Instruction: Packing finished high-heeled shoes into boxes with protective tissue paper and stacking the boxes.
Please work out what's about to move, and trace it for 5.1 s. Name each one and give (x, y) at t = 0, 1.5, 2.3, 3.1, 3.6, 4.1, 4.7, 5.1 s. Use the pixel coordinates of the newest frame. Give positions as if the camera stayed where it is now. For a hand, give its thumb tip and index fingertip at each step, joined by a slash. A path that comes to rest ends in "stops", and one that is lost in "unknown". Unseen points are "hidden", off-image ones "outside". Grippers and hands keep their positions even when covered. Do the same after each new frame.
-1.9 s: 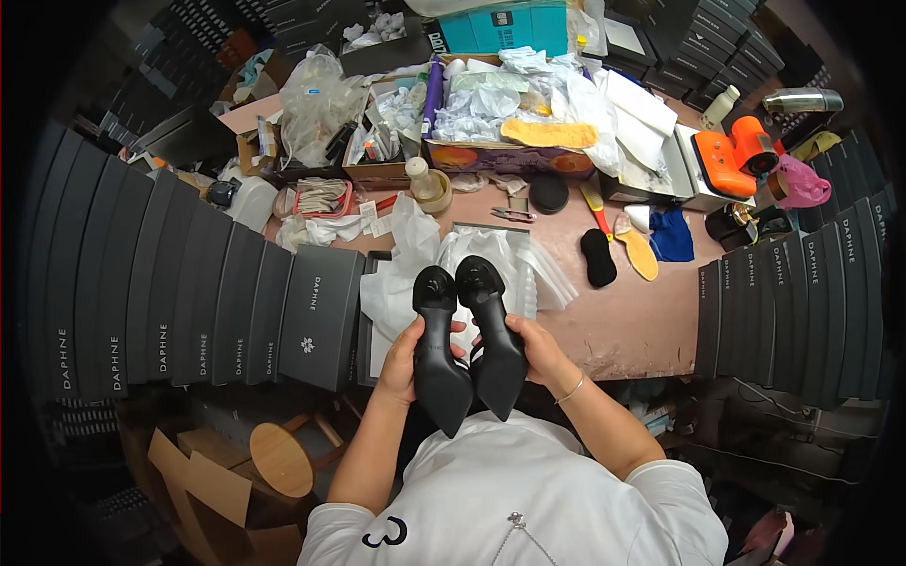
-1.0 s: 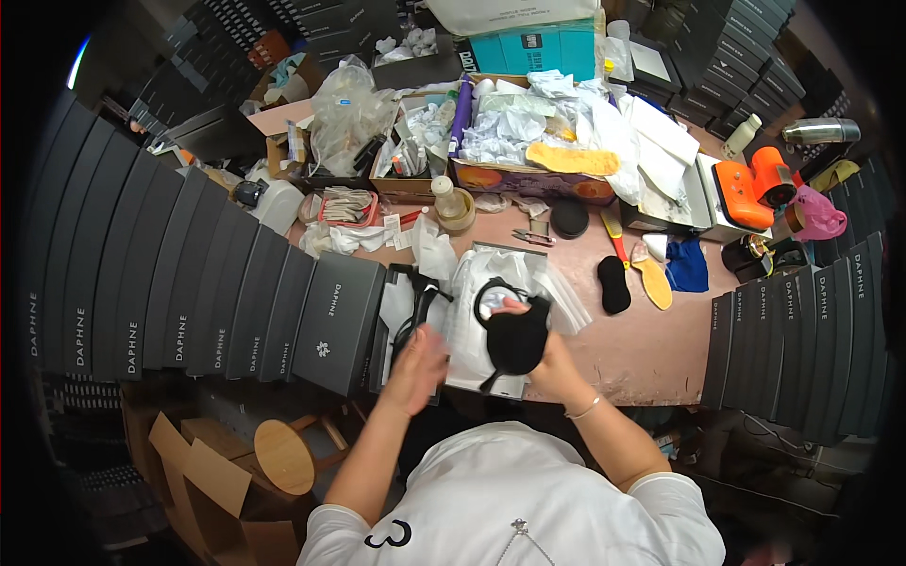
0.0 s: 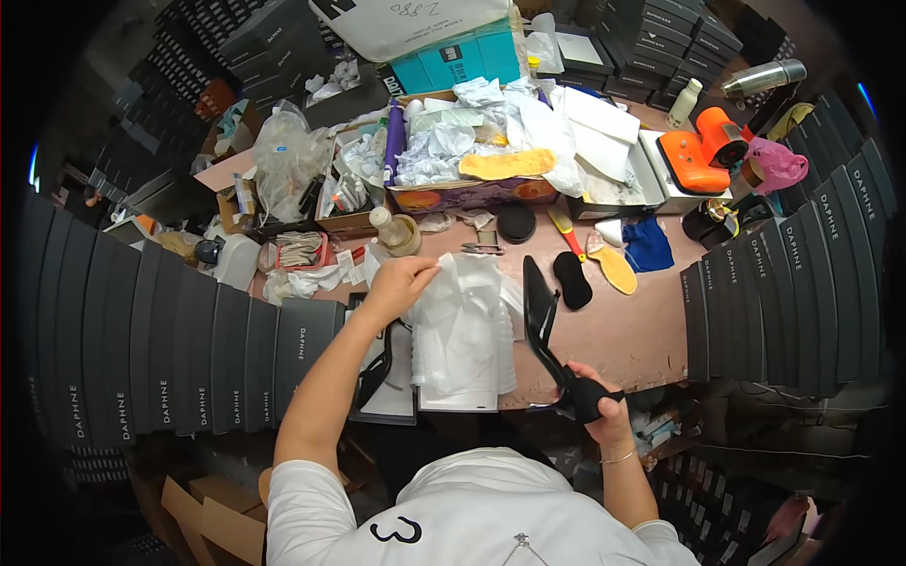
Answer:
black high-heeled shoe: (555, 354) (536, 370) (539, 329) (576, 314) (547, 308) stops
black high-heeled shoe: (379, 361) (379, 361) (379, 361) (379, 361) (396, 373) (448, 395) (432, 342) (479, 359)
white translucent shoe bag: (459, 323) (481, 307) (545, 336) (575, 317) (551, 311) stops
white translucent shoe bag: (378, 294) (378, 294) (378, 294) (378, 294) (378, 294) (388, 314) (357, 323) (400, 320)
left hand: (437, 270)/(433, 267) (475, 337)/(477, 329) (541, 425)/(546, 417) (434, 373)/(421, 344) (383, 419)/(377, 392) (376, 246)/(376, 249) (337, 356)/(335, 316) (407, 367)/(418, 329)
right hand: (602, 402)/(570, 364) (601, 370)/(570, 367) (543, 368)/(531, 351) (556, 358)/(553, 342) (469, 363)/(453, 337) (504, 444)/(480, 422) (483, 334)/(448, 334) (544, 355)/(514, 352)

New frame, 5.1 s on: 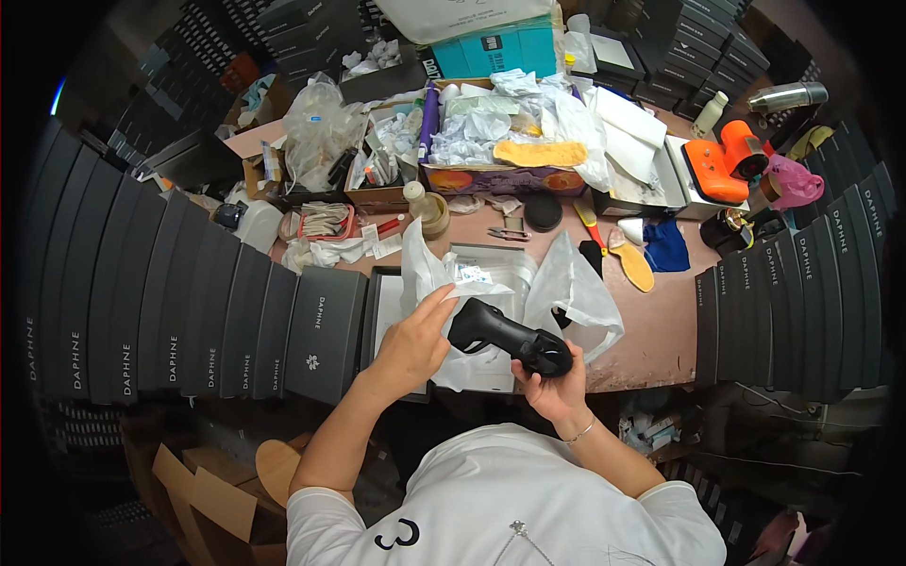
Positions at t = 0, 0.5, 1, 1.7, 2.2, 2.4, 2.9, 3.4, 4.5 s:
black high-heeled shoe: (565, 303) (565, 303) (565, 303) (565, 303) (565, 303) (565, 303) (565, 303) (565, 303) (472, 346)
black high-heeled shoe: (504, 337) (473, 320) (414, 338) (603, 341) (460, 311) (462, 325) (475, 331) hidden hidden
white translucent shoe bag: (572, 300) (572, 300) (572, 300) (572, 300) (572, 300) (572, 300) (572, 300) (572, 300) (471, 370)
white translucent shoe bag: (432, 290) (502, 320) (437, 339) (589, 347) (458, 310) (460, 324) (476, 330) hidden hidden
white ribbed foam sheet: (488, 290) (488, 290) (488, 290) (488, 290) (488, 290) (488, 290) (477, 324) (489, 323) (511, 303)
left hand: (436, 336)/(451, 299) (556, 439)/(575, 422) (391, 353)/(401, 341) (459, 316)/(460, 309) (424, 350)/(416, 362) (428, 364)/(449, 379) (469, 407)/(471, 389) (495, 356)/(487, 342) (433, 346)/(433, 306)
right hand: (566, 339)/(538, 332) (498, 338)/(480, 316) (450, 343)/(430, 322) (586, 364)/(587, 343) (464, 350)/(473, 341) (470, 368)/(481, 357) (492, 367)/(491, 354) (506, 301)/(493, 279) (514, 408)/(508, 369)

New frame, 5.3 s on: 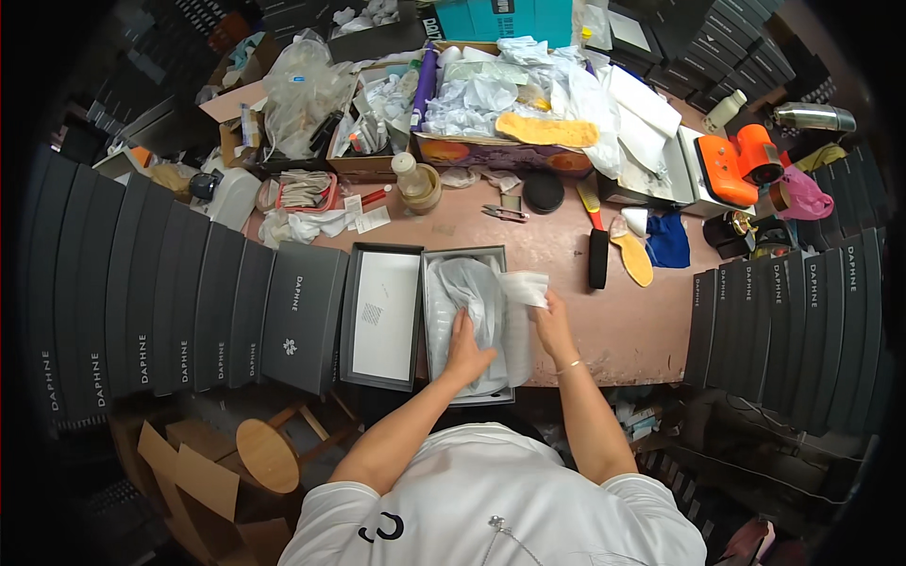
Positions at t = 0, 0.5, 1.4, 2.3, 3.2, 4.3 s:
dark gray shoebox base: (469, 325) (469, 325) (459, 317) (702, 294) hidden hidden
gray DAPHNE shoebox lid: (382, 316) (382, 316) (470, 317) (747, 342) hidden hidden
dark gray shoebox base: (306, 320) (306, 320) hidden hidden hidden (389, 329)
gray DAPHNE shoebox lid: (303, 316) (303, 316) hidden hidden hidden (393, 320)
left hand: (494, 349)/(468, 308) (430, 339)/(410, 316) (424, 336)/(418, 322) (487, 280)/(574, 247) unknown
right hand: (527, 299)/(522, 294) (522, 329)/(537, 297) (489, 314)/(495, 321) (598, 536)/(732, 428) unknown

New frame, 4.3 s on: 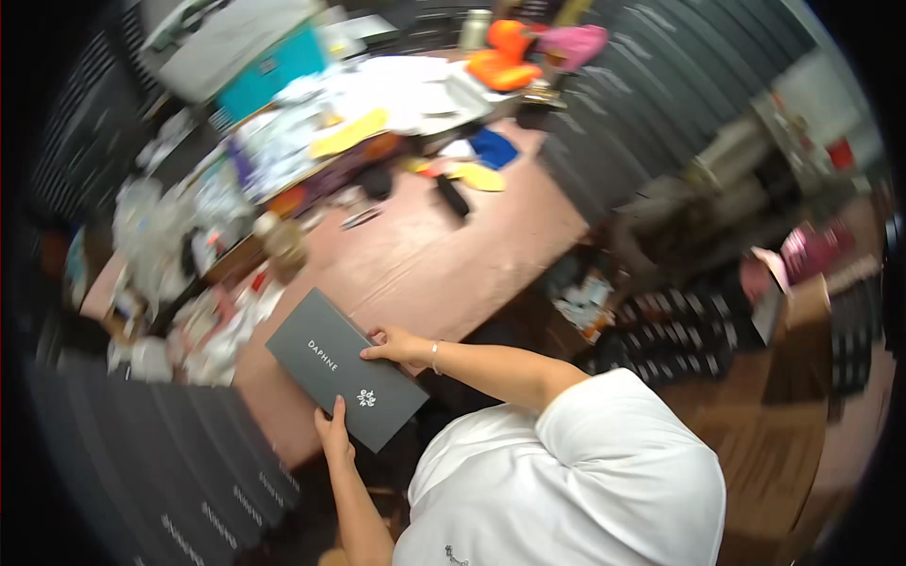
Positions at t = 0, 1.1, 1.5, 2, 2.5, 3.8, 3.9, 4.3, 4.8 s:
dark gray shoebox base: (348, 372) (400, 315) (376, 323) (374, 320) (374, 320) (365, 321) (365, 315) (367, 328) (367, 328)
gray DAPHNE shoebox lid: (345, 368) (303, 400) stops
white ribbed foam sheet: hidden (435, 241) (435, 241) (390, 288) (341, 323) (364, 302) (366, 302) (392, 337) (392, 337)
black pointed heel with beige insole: hidden hidden hidden hidden (371, 326) (364, 317) (364, 314) (366, 323) (341, 334)
white translucent shoe bag: hidden hidden hidden (380, 308) (380, 308) (357, 296) (356, 297) (357, 324) (319, 344)
black pointed high-heeled shoe: hidden (396, 312) (371, 317) (448, 255) (457, 252) stops
white translucent shoe bag: hidden (400, 313) (375, 320) (447, 258) (454, 253) stops
left hand: (337, 396)/(332, 390) (463, 378)/(453, 355) (427, 390)/(414, 367) (389, 357)/(385, 352) (321, 387)/(301, 377) (312, 358)/(337, 335) (314, 355)/(337, 329) (335, 369)/(329, 358) (340, 372)/(345, 364)
right hand: (361, 356)/(369, 339) (490, 359)/(481, 371) (373, 310)/(357, 266) (441, 248)/(432, 222) (350, 398)/(323, 362) (423, 325)/(412, 290) (419, 310)/(407, 280) (387, 363)/(387, 339) (360, 321)/(365, 303)

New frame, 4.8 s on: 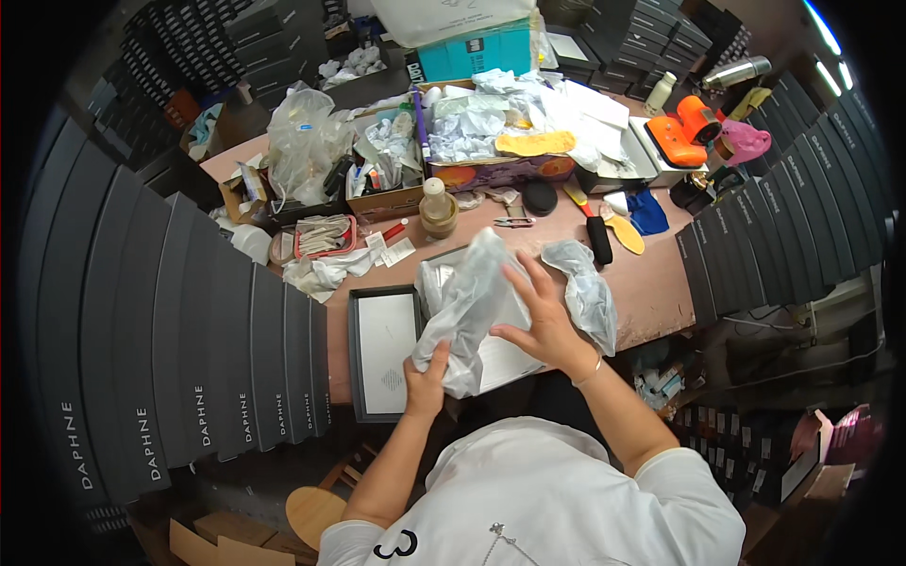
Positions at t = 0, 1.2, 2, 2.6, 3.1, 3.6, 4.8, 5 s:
black pointed heel with beige insole: (464, 311) (540, 261) (594, 267) (483, 368) (467, 375) (442, 351) (454, 383) (465, 380)
white translucent shoe bag: (464, 311) (529, 255) (439, 257) (475, 306) stops
white foam toe insert: hidden hidden (603, 295) (483, 410) (459, 349) (433, 334) (490, 285) (490, 285)
left hand: (444, 343)/(450, 339) (421, 280)/(441, 274) (394, 293)/(390, 285) (469, 327)/(494, 345) (437, 355)/(467, 360) (407, 342)/(448, 344) (404, 321)/(427, 329) (426, 318)/(443, 322)
right hand: (495, 309)/(505, 296) (581, 272)/(587, 254) (613, 278)/(612, 274) (498, 327)/(483, 302) (474, 353)/(456, 317) (460, 332)/(458, 327) (412, 376)/(428, 375) (444, 406)/(442, 380)

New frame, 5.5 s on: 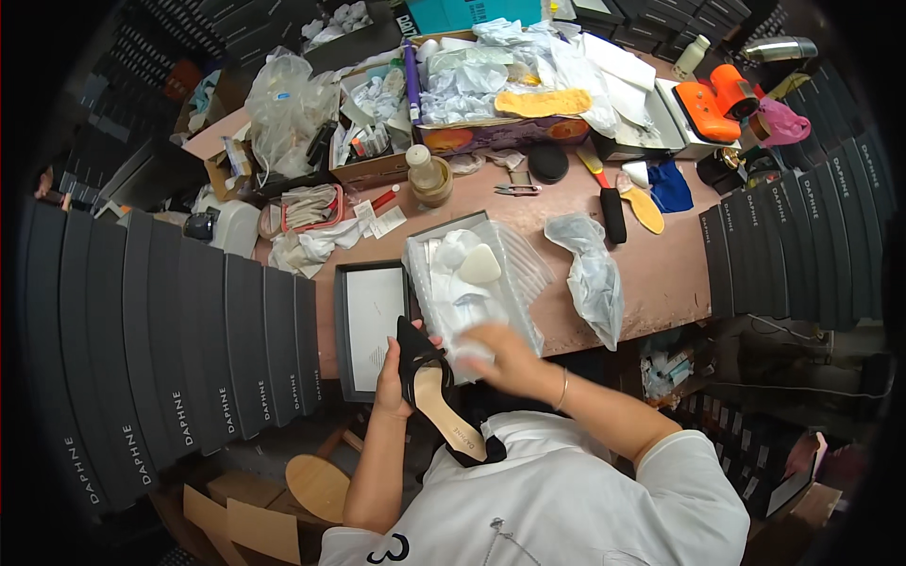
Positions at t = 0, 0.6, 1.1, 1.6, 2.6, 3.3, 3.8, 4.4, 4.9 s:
black pointed heel with beige insole: (439, 396) (444, 357) (425, 356) (416, 371) (574, 268) (499, 315) (469, 274) stops
black pointed high-heeled shoe: (592, 273) (592, 273) (592, 273) (592, 273) (592, 273) (592, 273) (523, 287) (449, 327) (453, 323)
white translucent shoe bag: (592, 276) (592, 276) (592, 276) (592, 276) (592, 276) (592, 276) (525, 292) (431, 297) (452, 314)
white foam toe insert: (480, 265) (455, 340) (425, 339) (407, 351) (526, 258) (485, 296) hidden hidden hidden
crumpled white tissue stuffing: (453, 252) (453, 252) (453, 252) (453, 252) (554, 254) (487, 298) hidden hidden hidden
left hand: (388, 337)/(425, 328) (421, 343)/(461, 334) (418, 344)/(443, 347) (405, 368)/(423, 362) (499, 266)/(517, 276) (465, 313)/(481, 314) (474, 288)/(498, 295) (425, 303)/(434, 290) (388, 283)/(407, 272)
right hand: (468, 370)/(454, 344) (472, 366)/(457, 356) (466, 296)/(459, 286) (454, 319)/(433, 295) (531, 276)/(535, 256) (488, 304)/(510, 251) (543, 317)/(549, 285) (478, 349)/(484, 326) (468, 355)/(469, 331)

